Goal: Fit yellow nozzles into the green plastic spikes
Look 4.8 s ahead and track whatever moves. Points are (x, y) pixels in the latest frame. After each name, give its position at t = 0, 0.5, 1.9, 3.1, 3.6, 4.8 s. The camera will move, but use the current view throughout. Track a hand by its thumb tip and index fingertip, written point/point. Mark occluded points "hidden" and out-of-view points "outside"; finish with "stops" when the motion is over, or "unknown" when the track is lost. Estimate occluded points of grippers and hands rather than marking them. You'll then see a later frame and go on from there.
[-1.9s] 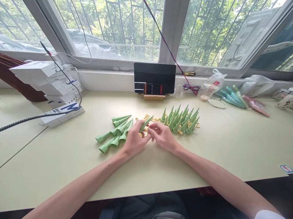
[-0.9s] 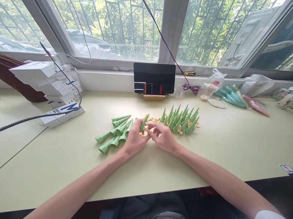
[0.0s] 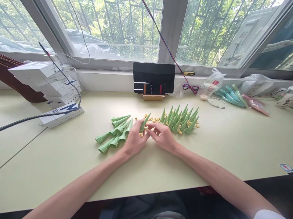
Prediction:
green plastic spike: (144, 123) (145, 124) (147, 125) (147, 127) (146, 131) (146, 131)
left hand: (149, 130)/(150, 122) (148, 132)/(150, 121) (148, 136)/(153, 124) (145, 122)/(146, 120) (148, 123)/(147, 122) (149, 124)/(147, 123)
right hand: (147, 131)/(145, 127) (148, 131)/(146, 128) (150, 130)/(149, 133) (151, 127)/(150, 128) (151, 127)/(150, 127) (151, 127)/(153, 134)

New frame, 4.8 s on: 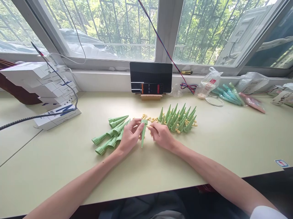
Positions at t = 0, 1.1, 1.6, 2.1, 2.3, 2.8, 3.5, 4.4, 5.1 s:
green plastic spike: (144, 131) (142, 126) (142, 126) (144, 127) (145, 125) (148, 122) (148, 121) (145, 130) (146, 127)
left hand: (146, 124)/(144, 122) (138, 119)/(141, 137) (141, 120)/(142, 136) (143, 122)/(147, 130) (144, 123)/(149, 129) (148, 126)/(153, 124) (148, 125)/(150, 122) (147, 124)/(147, 131) (149, 126)/(150, 128)
right hand: (149, 127)/(151, 133) (150, 128)/(147, 129) (150, 130)/(147, 129) (151, 128)/(151, 131) (152, 127)/(153, 132) (154, 124)/(156, 130) (154, 123)/(156, 129) (151, 126)/(153, 132) (151, 123)/(154, 132)

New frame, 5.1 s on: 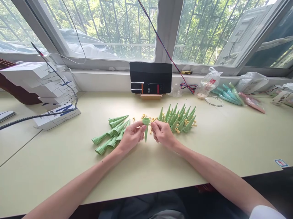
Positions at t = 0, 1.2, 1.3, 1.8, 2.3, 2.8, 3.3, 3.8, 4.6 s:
green plastic spike: (146, 127) (144, 127) (144, 127) (147, 123) (148, 121) (145, 126) (148, 130) (146, 124) (144, 128)
left hand: (148, 126)/(149, 128) (144, 122)/(145, 134) (145, 122)/(145, 134) (149, 127)/(151, 128) (148, 126)/(148, 122) (146, 120)/(146, 132) (149, 127)/(146, 129) (149, 128)/(147, 122) (145, 123)/(144, 135)

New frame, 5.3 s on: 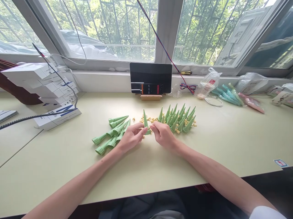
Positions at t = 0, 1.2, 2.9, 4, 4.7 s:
green plastic spike: (146, 124) (144, 127) (147, 127) (145, 133) (148, 132)
left hand: (149, 128)/(147, 135) (145, 122)/(146, 132) (148, 127)/(147, 121) unknown
right hand: (151, 126)/(158, 132) (151, 125)/(152, 130) (152, 123)/(157, 131) (151, 128)/(153, 134) (153, 125)/(157, 132)

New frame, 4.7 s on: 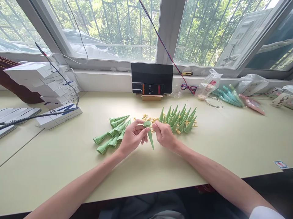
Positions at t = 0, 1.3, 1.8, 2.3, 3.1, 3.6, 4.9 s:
green plastic spike: (149, 132) (147, 134) (149, 133) (148, 131) (146, 132) (143, 128) (141, 123)
left hand: (150, 129)/(147, 126) (149, 126)/(147, 128) (151, 129)/(148, 127) (150, 130)/(148, 129) (149, 125)/(147, 123) (150, 130)/(149, 123) (142, 119)/(141, 125)

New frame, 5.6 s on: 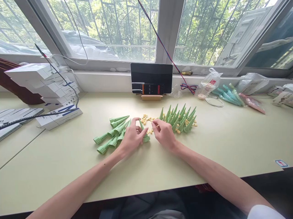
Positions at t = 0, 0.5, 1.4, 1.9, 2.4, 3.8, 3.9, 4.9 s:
left hand: (149, 129)/(144, 121) (147, 128)/(145, 123) (143, 127)/(144, 127) (144, 127)/(145, 127) (144, 127)/(145, 128) (143, 125)/(143, 125) stops
right hand: (153, 125)/(151, 126) (152, 127)/(149, 129) (151, 128)/(152, 132) (153, 128)/(153, 131) (153, 128)/(154, 130) (153, 128)/(149, 118) (152, 127)/(149, 118) (151, 130)/(143, 127)

